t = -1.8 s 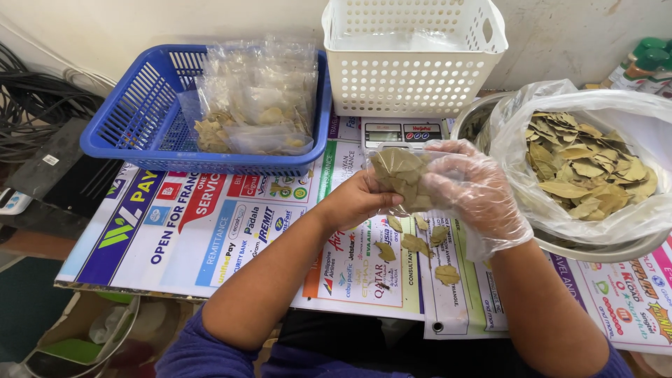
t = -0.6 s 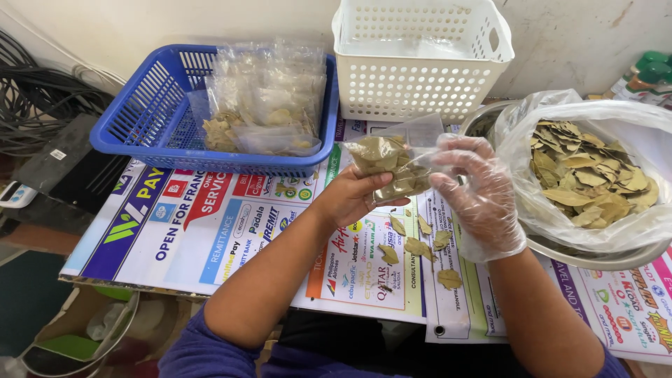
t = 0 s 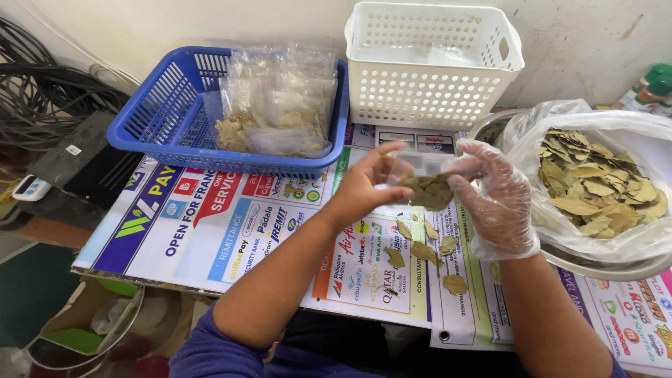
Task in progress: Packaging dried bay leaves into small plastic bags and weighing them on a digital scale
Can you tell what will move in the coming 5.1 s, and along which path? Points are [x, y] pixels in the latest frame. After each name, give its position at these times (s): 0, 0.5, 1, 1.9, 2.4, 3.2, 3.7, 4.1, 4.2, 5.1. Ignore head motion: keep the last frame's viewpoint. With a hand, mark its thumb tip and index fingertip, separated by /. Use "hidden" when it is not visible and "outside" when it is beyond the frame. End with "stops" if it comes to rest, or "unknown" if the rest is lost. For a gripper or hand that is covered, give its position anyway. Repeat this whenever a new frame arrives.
small clear bag of bay leaves: [423, 183] [278, 100] [214, 122] [232, 126] stops
small clear plastic bag: hidden hidden hidden hidden hidden [413, 147] [411, 160] [424, 165] [420, 168] [416, 167]
left hand: [412, 201]/[405, 147] [252, 115]/[245, 89] [186, 124]/[200, 113] [351, 32]/[367, 16] [448, 29]/[436, 30] [419, 115]/[391, 130] [424, 168]/[403, 144] [410, 202]/[435, 137] [406, 198]/[431, 139] [413, 197]/[415, 133]
right hand: [447, 178]/[460, 145] [490, 172]/[495, 136] [475, 170]/[474, 142] [427, 185]/[425, 180] [419, 203]/[416, 196] [415, 206]/[417, 184] [424, 180]/[426, 184] [432, 182]/[428, 185] [432, 185]/[428, 190] [576, 186]/[572, 133]

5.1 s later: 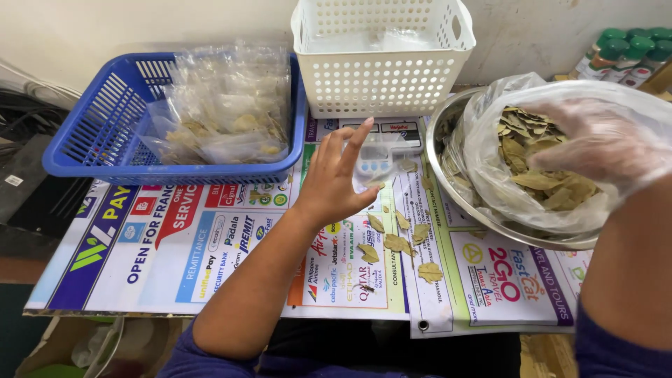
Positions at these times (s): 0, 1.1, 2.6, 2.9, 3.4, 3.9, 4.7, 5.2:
small clear plastic bag: [376, 158] [376, 160] [376, 158] [376, 157] [384, 159] [381, 164] [391, 143] [384, 160]
handful of dried bay leaves: hidden [549, 118] [420, 128] [417, 129] [416, 130] [402, 142] [396, 150] [384, 167]
left hand: [378, 188]/[370, 123] [375, 188]/[368, 124] [379, 191]/[363, 121] [378, 191]/[364, 121] [381, 203]/[378, 130] [379, 198]/[370, 125] [379, 161]/[334, 114] [371, 166]/[377, 143]
right hand: [534, 159]/[527, 106] [548, 118]/[552, 98] [404, 137]/[407, 132] [405, 136]/[404, 130] [408, 137]/[410, 119] [398, 143]/[393, 136] [415, 135]/[411, 134] [405, 153]/[392, 144]

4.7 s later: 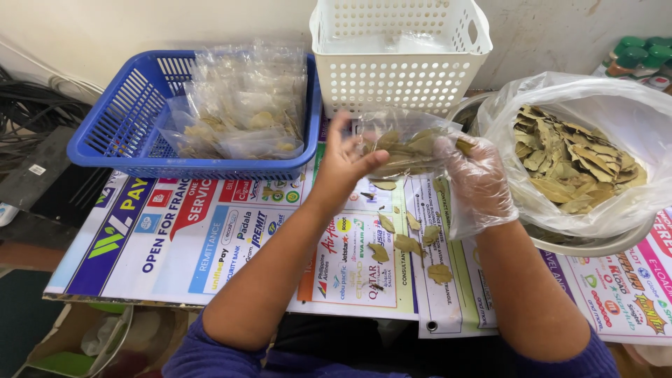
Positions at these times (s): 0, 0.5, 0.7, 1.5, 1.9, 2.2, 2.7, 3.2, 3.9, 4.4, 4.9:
small clear plastic bag: [404, 145] [397, 162] [392, 153] [394, 171] [389, 171] [383, 171] [391, 157] [395, 172] [394, 178] [387, 172] [383, 159]
handful of dried bay leaves: [410, 152] [397, 169] [390, 160] [393, 176] [386, 174] [378, 175] [388, 161] [389, 174] [389, 180] [385, 173] [376, 163]
left hand: [392, 162]/[348, 115] [383, 168]/[390, 145] [373, 158]/[379, 135] [383, 174]/[396, 169] [381, 173]/[395, 166] [377, 173]/[389, 165] [372, 162]/[386, 153] [389, 172]/[401, 165] [383, 168]/[400, 173] [380, 165]/[393, 160] [369, 155]/[391, 152]
right hand: [429, 138]/[424, 137] [419, 155]/[406, 146] [432, 144]/[418, 136] [413, 163]/[420, 161] [408, 161]/[414, 156] [392, 188]/[398, 177] [434, 148]/[444, 149] [416, 156]/[420, 160] [409, 167]/[408, 159] [404, 171]/[406, 167] [558, 110]/[559, 111]

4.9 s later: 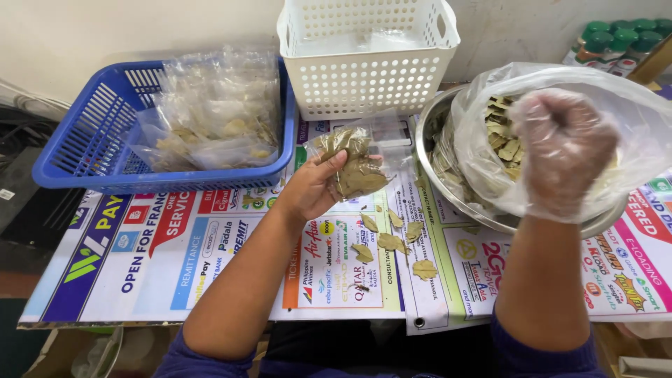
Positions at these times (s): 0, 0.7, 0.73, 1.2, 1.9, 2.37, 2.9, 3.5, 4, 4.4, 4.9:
small clear plastic bag: [359, 158] [361, 159] [360, 160] [368, 160] [369, 155] [377, 177] [363, 154] [370, 164] [363, 150] [378, 171] [114, 152]
handful of dried bay leaves: [353, 162] [356, 163] [355, 164] [361, 167] [365, 162] [371, 180] [357, 159] [363, 168] [357, 155] [374, 177] [102, 155]
few dried bay leaves: hidden [508, 113] [502, 115] [475, 122] [417, 128] [389, 173] hidden hidden hidden hidden hidden
left hand: [345, 155]/[367, 150] [347, 157]/[361, 152] [347, 158]/[361, 152] [353, 163]/[366, 156] [350, 154]/[364, 144] [367, 172]/[382, 164] [347, 150]/[356, 142] [358, 160]/[371, 155] [344, 149]/[358, 133] [365, 179]/[367, 145] [91, 166]/[78, 155]
right hand: [524, 98]/[526, 99] [513, 127]/[513, 124] [508, 132]/[511, 124] [479, 123]/[493, 114] [416, 135]/[427, 133] [393, 158]/[396, 163] [411, 151]/[411, 138] [393, 148]/[405, 149] [396, 159]/[403, 154] [403, 158]/[409, 143] [419, 148]/[418, 117]

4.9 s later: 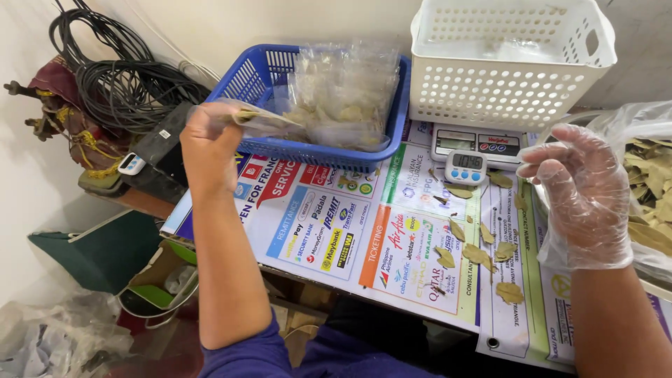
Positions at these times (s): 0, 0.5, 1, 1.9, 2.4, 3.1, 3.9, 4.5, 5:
small clear plastic bag: [257, 118] [286, 117] [294, 119] [287, 116] stops
small clear plastic bag: hidden hidden hidden hidden hidden [512, 35] [469, 165] [463, 167] [446, 186]
handful of dried bay leaves: [255, 118] [284, 120] [294, 122] hidden hidden hidden hidden hidden hidden
left hand: [245, 125]/[240, 114] [271, 122]/[272, 113] [281, 125]/[280, 125] [516, 47]/[517, 26] [478, 59]/[471, 59] [493, 17]/[490, 2] [455, 163]/[454, 161] [458, 172]/[445, 166] [451, 150]/[456, 166]
right hand: [548, 168]/[554, 136] [530, 173]/[532, 145] [514, 178]/[514, 154] [461, 203]/[459, 189] [460, 207]/[462, 187] [476, 174]/[521, 124] [492, 170]/[488, 164] [470, 179]/[498, 159] [471, 190]/[484, 192]

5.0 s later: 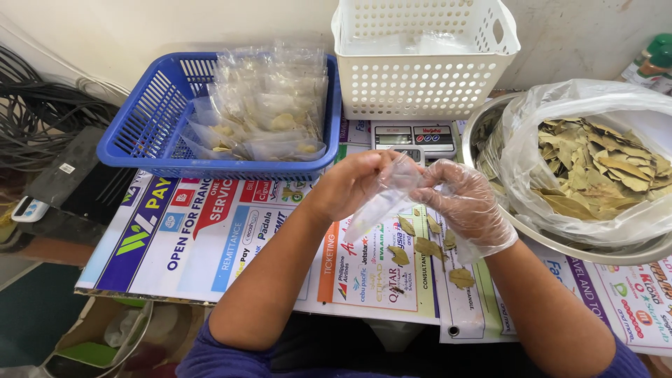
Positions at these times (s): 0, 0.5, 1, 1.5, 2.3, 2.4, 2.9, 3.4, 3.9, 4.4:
small clear plastic bag: [386, 194] [391, 202] [411, 197] [406, 195] [404, 163] [407, 161] [417, 162] [417, 171] [415, 172] [409, 184]
left hand: [385, 159]/[392, 174] [404, 186]/[417, 170] [405, 182]/[406, 183] [402, 173]/[408, 175] [374, 147]/[370, 134] [374, 149]/[375, 142] [423, 210]/[418, 137] [411, 214]/[419, 144] [411, 216]/[413, 140] [407, 219]/[414, 144]
right hand: [411, 193]/[423, 194] [411, 188]/[421, 190] [440, 176]/[447, 175] [420, 180]/[424, 183] [437, 168]/[443, 171] [442, 163]/[450, 167] [441, 159]/[442, 163] [422, 179]/[432, 166] [422, 185]/[423, 192] [418, 197]/[425, 199]

